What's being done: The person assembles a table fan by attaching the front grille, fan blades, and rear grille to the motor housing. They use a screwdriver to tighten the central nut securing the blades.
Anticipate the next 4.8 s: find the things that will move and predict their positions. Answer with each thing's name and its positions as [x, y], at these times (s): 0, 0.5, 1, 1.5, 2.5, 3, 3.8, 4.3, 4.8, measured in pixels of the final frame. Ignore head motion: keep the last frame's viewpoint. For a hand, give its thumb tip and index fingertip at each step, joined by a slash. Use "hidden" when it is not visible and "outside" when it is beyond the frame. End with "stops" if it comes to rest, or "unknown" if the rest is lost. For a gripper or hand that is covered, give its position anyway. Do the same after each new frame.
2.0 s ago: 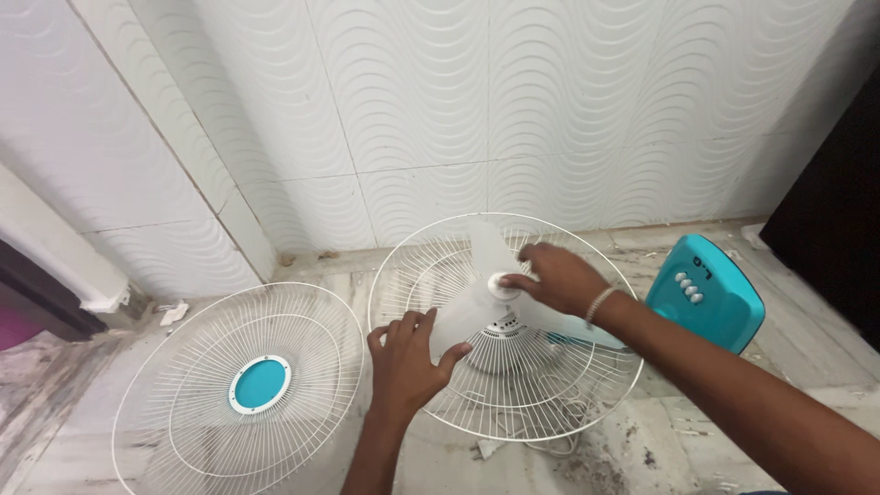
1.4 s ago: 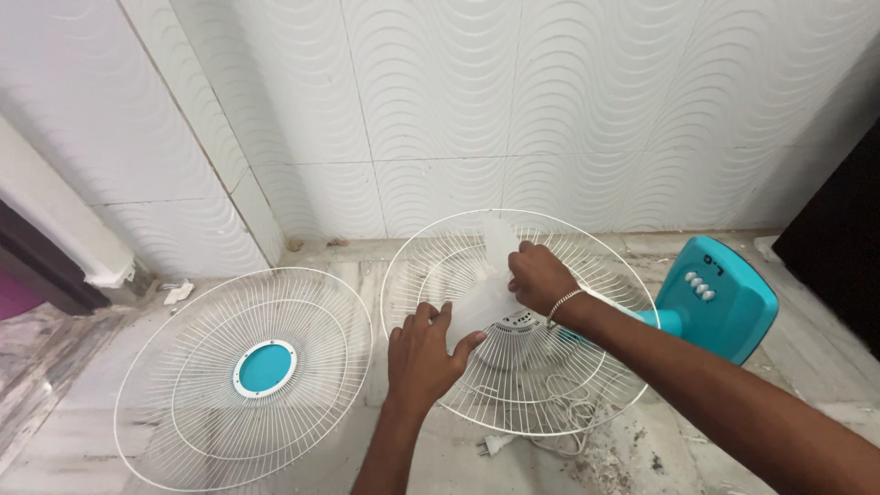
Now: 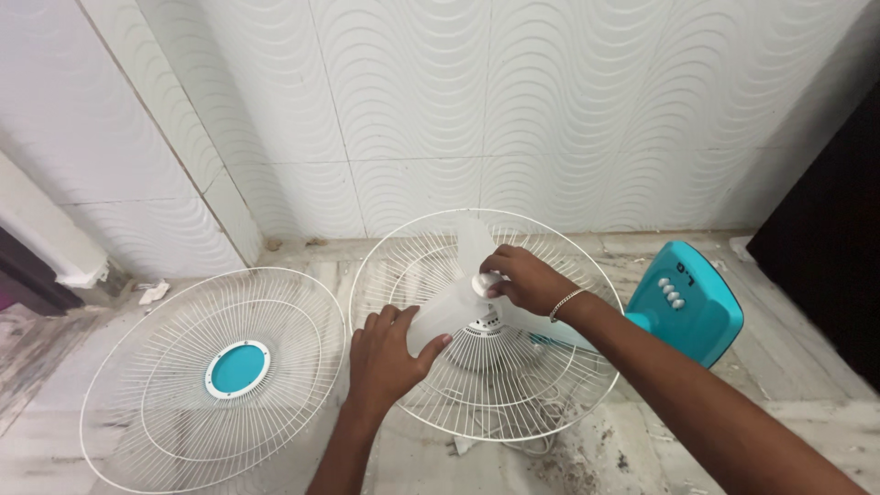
right hand: [491, 295]/[483, 275] [472, 286]/[488, 272] [480, 292]/[485, 274] [473, 284]/[491, 271] [474, 282]/[488, 268] [479, 289]/[477, 277] [477, 287]/[478, 267] [481, 289]/[474, 276] [547, 314]/[542, 296]

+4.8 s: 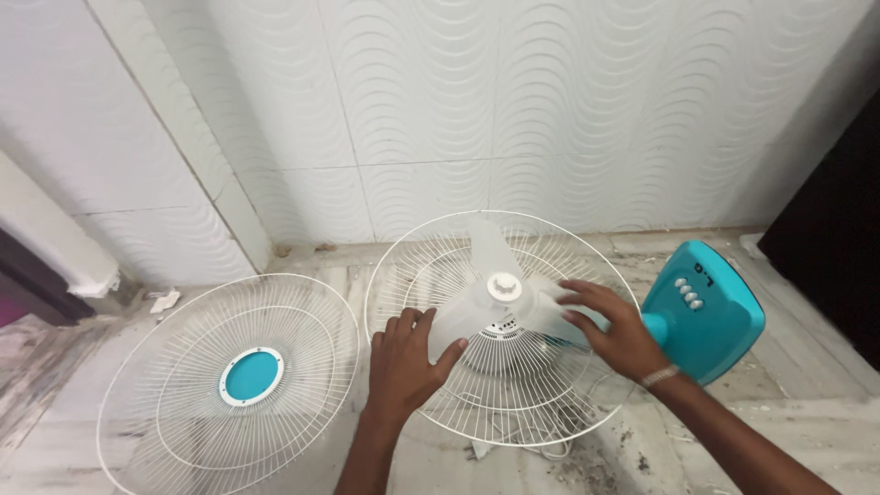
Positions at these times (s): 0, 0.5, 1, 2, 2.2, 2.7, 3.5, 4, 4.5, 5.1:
translucent three-blade fan propeller: [503, 297] [518, 308] [518, 308] [518, 308] [518, 308] [518, 308] [507, 300] [504, 300] [502, 296] [504, 290]
yellow-handled screwdriver: hidden hidden [762, 450] [762, 450] [762, 450] [789, 427] [566, 307] [547, 294] [548, 292] [512, 295]
left hand: [463, 345]/[430, 314] [412, 348]/[347, 312] [390, 365]/[370, 352] [372, 364]/[359, 352] [372, 359]/[359, 349] [366, 353]/[351, 348] [486, 301]/[485, 270] stops
right hand: [565, 319]/[560, 301] [631, 375]/[626, 333] [714, 290]/[774, 245] [708, 371]/[746, 316] [735, 421]/[761, 396] [777, 426]/[784, 423] [563, 315]/[564, 299] [559, 298]/[549, 290] [562, 300]/[553, 294] [527, 304]/[517, 295]

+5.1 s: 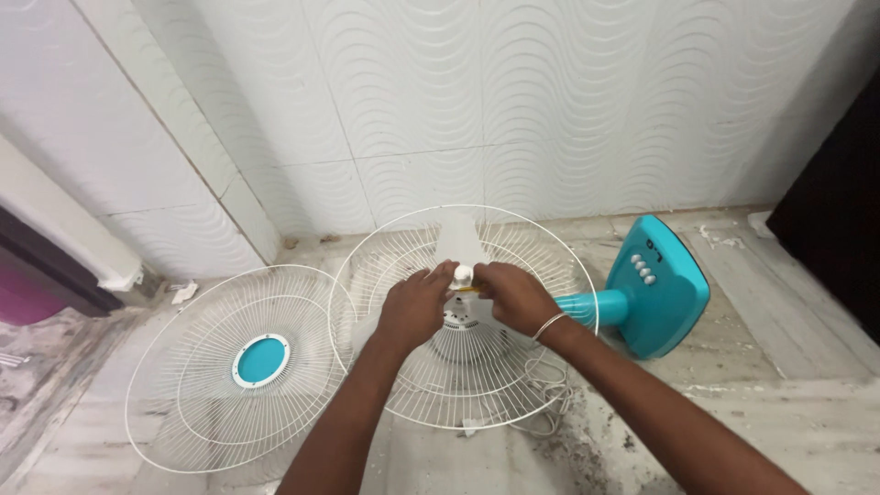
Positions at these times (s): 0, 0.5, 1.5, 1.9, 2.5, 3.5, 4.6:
yellow-handled screwdriver: [469, 289] [646, 275] [545, 297] [498, 265] [489, 264] [480, 335] [465, 306]
left hand: [448, 296]/[452, 267] [445, 292]/[447, 260] [438, 315]/[409, 302] [458, 306]/[422, 269] [459, 313]/[440, 274] [418, 333]/[433, 299] [417, 338]/[433, 300]
right hand: [489, 297]/[478, 288] [644, 289]/[644, 269] [558, 307]/[548, 292] [513, 269]/[503, 261] [509, 260]/[495, 259] [482, 342]/[489, 331] [455, 304]/[469, 297]

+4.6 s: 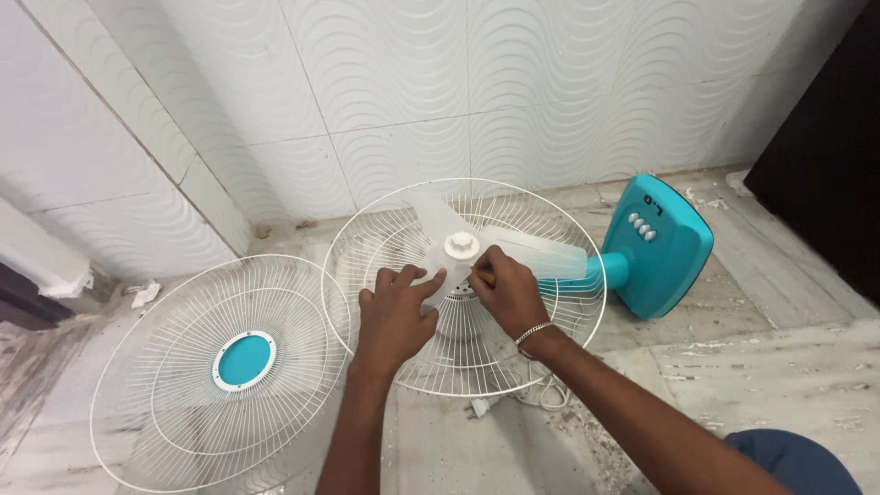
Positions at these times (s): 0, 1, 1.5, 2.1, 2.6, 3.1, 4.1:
white blade nut: [462, 243] [464, 247] [475, 244] [491, 239] [519, 213] stops
yellow-handled screwdriver: [483, 275] [648, 245] [661, 246] [807, 254] [763, 330] [768, 369] hidden
left hand: [429, 314]/[443, 273] [484, 260]/[448, 242] [464, 250]/[456, 240] [466, 248]/[452, 232] [462, 291]/[436, 263] [409, 297]/[377, 268] [352, 304]/[333, 305]
right hand: [467, 275]/[481, 266] [618, 250]/[605, 228] [628, 277]/[617, 259] [765, 269]/[786, 241] [744, 344]/[759, 330] [752, 362]/[769, 345] [560, 241]/[575, 206]

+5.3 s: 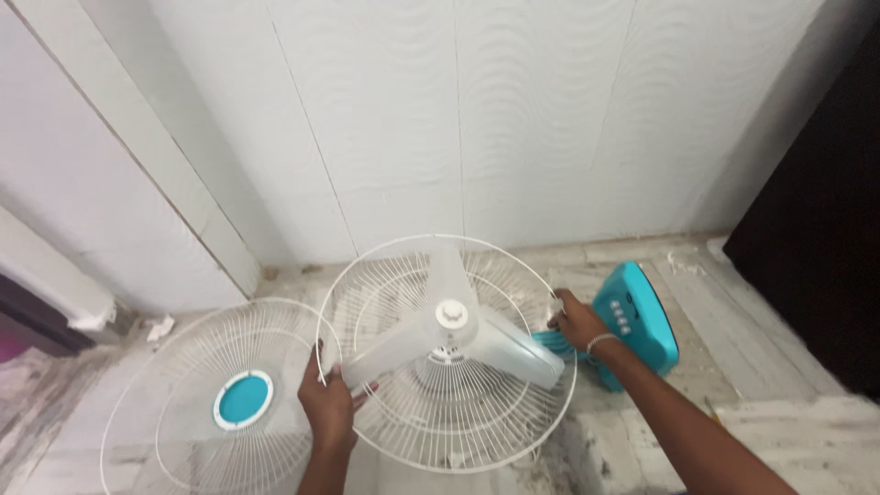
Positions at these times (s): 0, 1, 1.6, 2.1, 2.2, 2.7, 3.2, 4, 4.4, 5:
teal and white table fan: [476, 351] [459, 293] [484, 274] [527, 265] [530, 268] [526, 264] [502, 249] [502, 272] [508, 279] [482, 270]
left hand: [337, 365]/[321, 340] [309, 222]/[297, 185] [357, 170]/[367, 117] [458, 150]/[445, 129] [476, 154]/[461, 132] [490, 155]/[482, 134] [463, 159]/[441, 112] [350, 208]/[329, 192] [371, 247]/[358, 224] [375, 263]/[327, 211]
right hand: [558, 312]/[553, 294] [542, 301]/[547, 282] [530, 327]/[554, 311] [543, 340]/[545, 323] [543, 343]/[546, 324] [511, 334]/[511, 334] [484, 329]/[497, 346] [671, 229]/[718, 198] [635, 227]/[664, 186] [592, 235]/[637, 167]

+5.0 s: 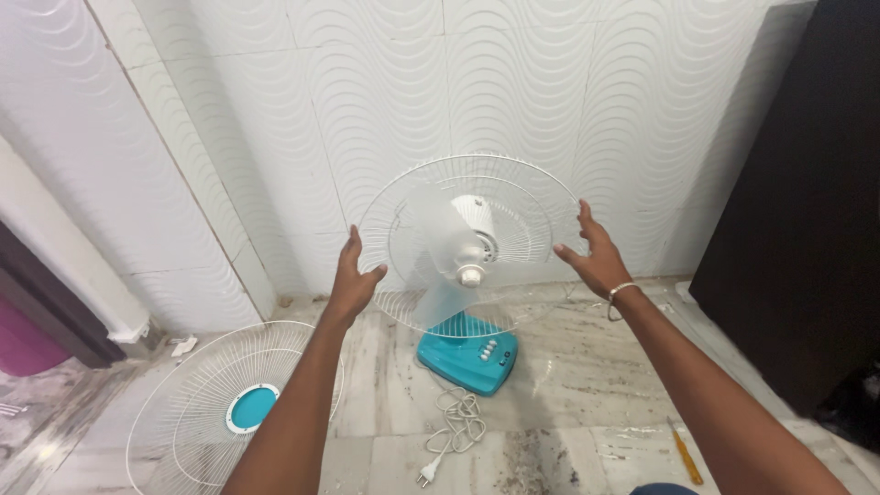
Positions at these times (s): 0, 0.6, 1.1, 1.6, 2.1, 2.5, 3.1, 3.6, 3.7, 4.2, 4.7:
teal and white table fan: [469, 272] [472, 255] [475, 253] [470, 268] [474, 269] [475, 267] [479, 268] [478, 275] [479, 273] [448, 272] [441, 279]
left hand: [386, 268]/[352, 227] [383, 253]/[365, 202] [384, 249]/[368, 198] [375, 274]/[359, 224] [392, 256]/[368, 213] [464, 179]/[440, 145] [472, 172]/[449, 183] [464, 174]/[443, 187] [453, 171]/[435, 187] [366, 168]/[363, 195] [342, 188]/[344, 212]
right hand: [554, 248]/[586, 198] [562, 239]/[581, 184] [568, 238]/[580, 181] [567, 256]/[578, 195] [561, 266]/[583, 204] [561, 277]/[602, 239] [543, 313]/[568, 290] [531, 326]/[553, 304] [533, 333]/[559, 312] [533, 368]/[560, 366] [525, 372]/[545, 369]

